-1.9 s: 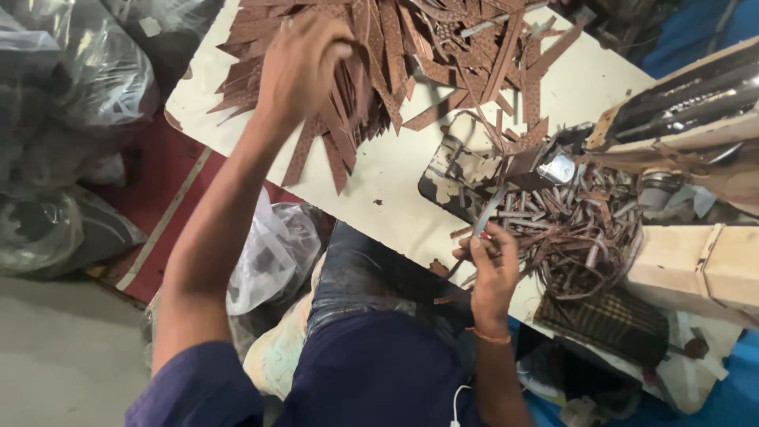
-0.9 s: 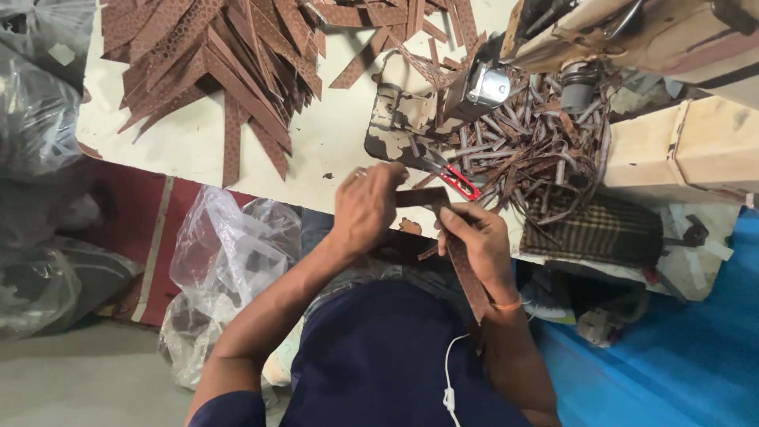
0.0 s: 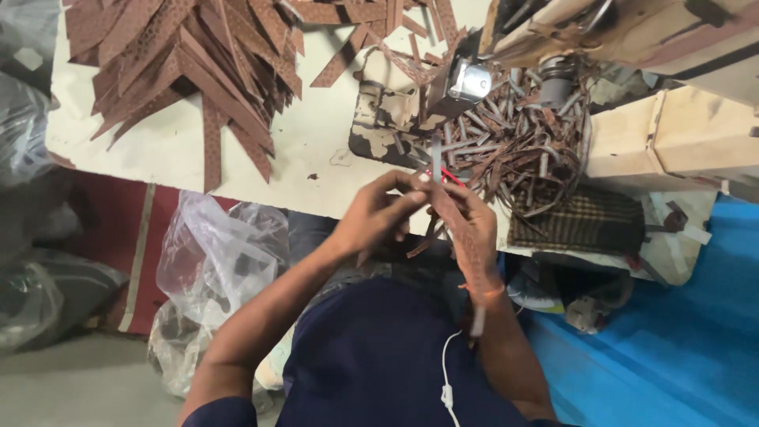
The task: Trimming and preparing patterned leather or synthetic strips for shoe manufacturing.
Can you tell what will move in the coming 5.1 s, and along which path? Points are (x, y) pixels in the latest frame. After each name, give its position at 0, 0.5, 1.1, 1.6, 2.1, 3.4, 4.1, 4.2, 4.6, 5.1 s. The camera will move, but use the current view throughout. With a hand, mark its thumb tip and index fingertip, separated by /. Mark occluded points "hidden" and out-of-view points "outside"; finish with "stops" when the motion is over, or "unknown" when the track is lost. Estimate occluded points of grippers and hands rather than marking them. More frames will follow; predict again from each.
V-shaped patterned brown strap: (439, 197) (440, 188) (439, 207) (441, 216) (443, 217) (459, 159) (453, 103) (452, 101) (460, 77) (460, 75)
narrow gray-backed brown strip: (435, 172) (429, 181) (441, 186) (437, 195) (443, 192) (462, 140) (439, 115) (439, 113) (438, 103) (440, 96)
left hand: (417, 194)/(421, 189) (422, 184)/(427, 180) (426, 208)/(436, 198) (427, 216)/(430, 204) (426, 215)/(422, 210) (454, 156)/(435, 127) (448, 87)/(437, 76) (446, 87)/(437, 75) (447, 84)/(436, 48) (446, 82)/(437, 47)
right hand: (448, 202)/(442, 183) (426, 211)/(430, 174) (444, 199)/(449, 191) (442, 203)/(444, 193) (446, 193)/(460, 186) (450, 184)/(474, 152) (455, 120)/(468, 91) (455, 117)/(467, 88) (459, 97)/(465, 55) (461, 104)/(468, 59)

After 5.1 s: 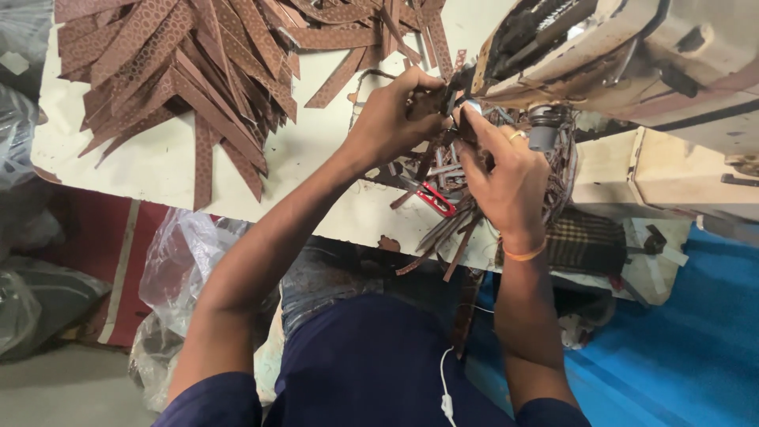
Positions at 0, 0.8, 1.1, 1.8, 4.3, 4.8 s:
red-handled thread snips: (429, 196) (424, 194) (425, 215) (407, 194) (409, 183) (409, 183)
V-shaped patterned brown strap: (458, 116) (453, 131) (453, 131) (453, 131) (407, 53) (409, 105)
V-shaped patterned brown strap: hidden (398, 111) (386, 131) (405, 22) hidden hidden
left hand: (444, 122)/(436, 90) (414, 129)/(381, 69) (388, 149)/(358, 94) (434, 73)/(438, 50) (413, 37)/(408, 48) (418, 235)/(416, 232)
right hand: (460, 148)/(468, 108) (436, 199)/(436, 192) (437, 195)/(424, 202) (410, 198)/(418, 184) unknown

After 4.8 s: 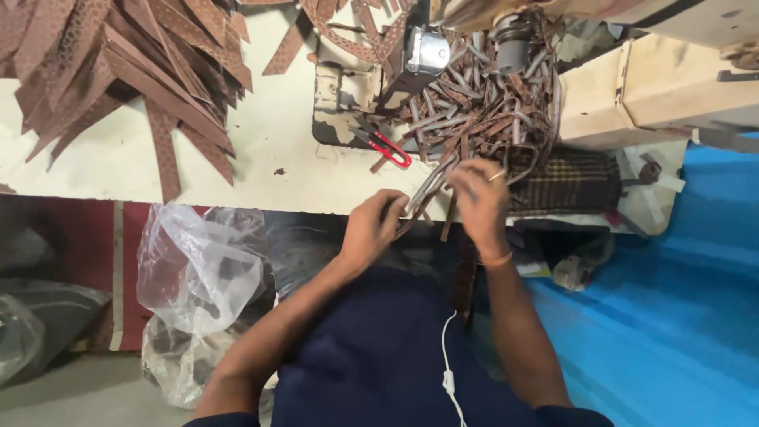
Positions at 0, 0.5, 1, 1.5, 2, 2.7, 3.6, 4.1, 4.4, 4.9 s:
red-handled thread snips: (383, 144) (383, 144) (383, 144) (377, 145) (373, 183) (383, 184) (415, 164) stops
narrow gray-backed brown strip: (417, 205) (422, 200) (385, 217) (347, 170) (344, 181) (344, 180) (393, 163) (397, 173) (406, 181) (401, 193)
V-shaped patterned brown strap: hidden hidden hidden hidden hidden hidden (118, 18) (420, 197) (424, 193) (408, 172)
left hand: (403, 202)/(402, 200) (422, 239)/(410, 217) (353, 232)/(365, 212) (326, 209)/(326, 185) (324, 213)/(322, 196) (322, 216)/(321, 197) outside (388, 185)/(390, 171) (400, 184)/(405, 180) (399, 169)/(400, 161)
right hand: (453, 182)/(452, 174) (442, 204)/(433, 195) (447, 174)/(454, 163) (380, 156)/(388, 144) (369, 187)/(376, 183) (380, 183)/(383, 182) (401, 188)/(401, 176) (400, 198)/(392, 181) (409, 199)/(404, 176) (424, 230)/(414, 216)

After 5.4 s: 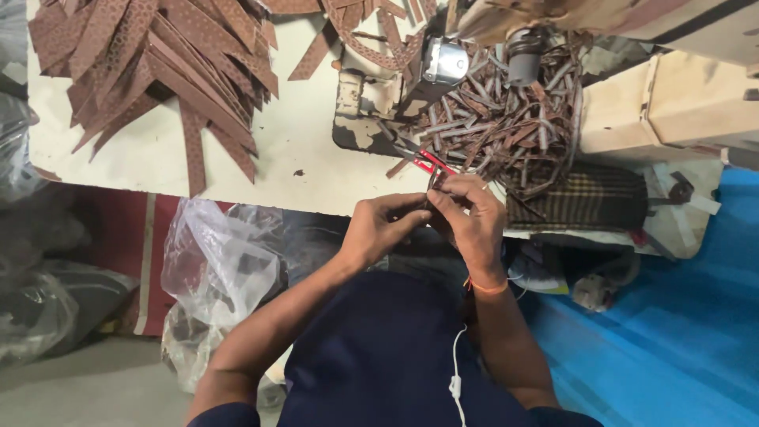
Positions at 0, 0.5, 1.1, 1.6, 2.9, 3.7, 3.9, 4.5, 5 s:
red-handled thread snips: (425, 157) (425, 157) (425, 157) (425, 157) (425, 157) (403, 153) (417, 157) (380, 161) (404, 168)
V-shaped patterned brown strap: (391, 62) (391, 62) (391, 62) (391, 62) hidden (385, 75) (363, 84) (359, 86) (355, 96)
narrow gray-backed brown strip: (434, 184) (423, 185) (420, 180) (410, 162) (404, 84) hidden hidden hidden hidden
V-shaped patterned brown strap: (439, 213) (430, 216) (429, 224) (426, 178) (429, 59) (424, 82) stops
left hand: (425, 216)/(427, 198) (413, 220)/(415, 204) (413, 217)/(401, 210) (409, 163)/(400, 146) (406, 66)/(396, 29) (374, 94)/(357, 60) (349, 99)/(350, 89) (345, 104)/(347, 88) (343, 113)/(340, 102)
right hand: (434, 194)/(440, 190) (422, 193)/(438, 181) (423, 179)/(445, 172) (412, 189)/(426, 155) (426, 73)/(430, 39) (406, 167)/(414, 150) (425, 160)/(427, 153) (419, 156)/(420, 147) (415, 155)/(408, 159)

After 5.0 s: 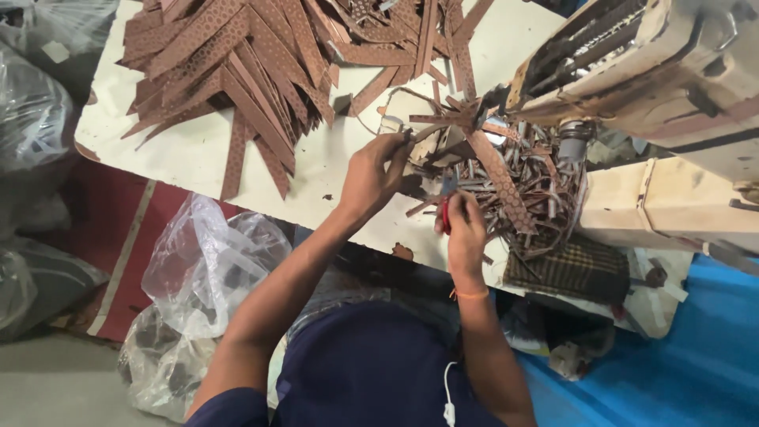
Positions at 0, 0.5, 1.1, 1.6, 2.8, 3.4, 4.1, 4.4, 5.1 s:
red-handled thread snips: (445, 206) (433, 185) (441, 196) (441, 196) (441, 196) (441, 196) (416, 189) (424, 176) (412, 198)
V-shaped patterned brown strap: (415, 135) (402, 138) (453, 34) hidden hidden hidden hidden hidden hidden
V-shaped patterned brown strap: (480, 142) (480, 142) (480, 142) (490, 119) (477, 68) (453, 96) stops
narrow gray-backed brown strip: hidden hidden hidden hidden hidden (413, 192) (390, 206) (387, 212) (389, 203)
left hand: (406, 147)/(405, 137) (390, 157)/(387, 154) (464, 67)/(467, 46) (465, 138)/(467, 120) (466, 74)/(464, 86) (409, 169)/(413, 178) (370, 204)/(360, 207) (375, 211)/(363, 203) (370, 212)/(381, 201)
right hand: (455, 197)/(446, 198) (439, 160)/(419, 169) (440, 201)/(449, 187) (503, 159)/(506, 119) unknown

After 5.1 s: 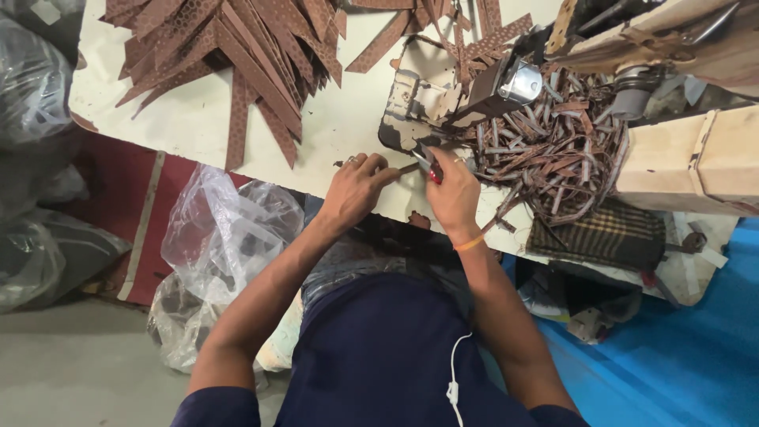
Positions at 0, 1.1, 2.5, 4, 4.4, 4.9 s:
red-handled thread snips: (429, 166) (432, 185) (466, 173) stops
narrow gray-backed brown strip: (404, 171) (405, 168) (433, 166) (469, 189) stops
V-shaped patterned brown strap: hidden hidden outside (472, 226) stops
left hand: (384, 181)/(396, 169) (378, 185)/(392, 176) outside (460, 222)/(460, 203) (453, 222)/(452, 209) (455, 216)/(450, 203)
right hand: (430, 171)/(431, 147) (428, 186)/(434, 173) (435, 188)/(433, 178) (474, 200)/(473, 192) (469, 196)/(482, 189) (476, 191)/(490, 179)

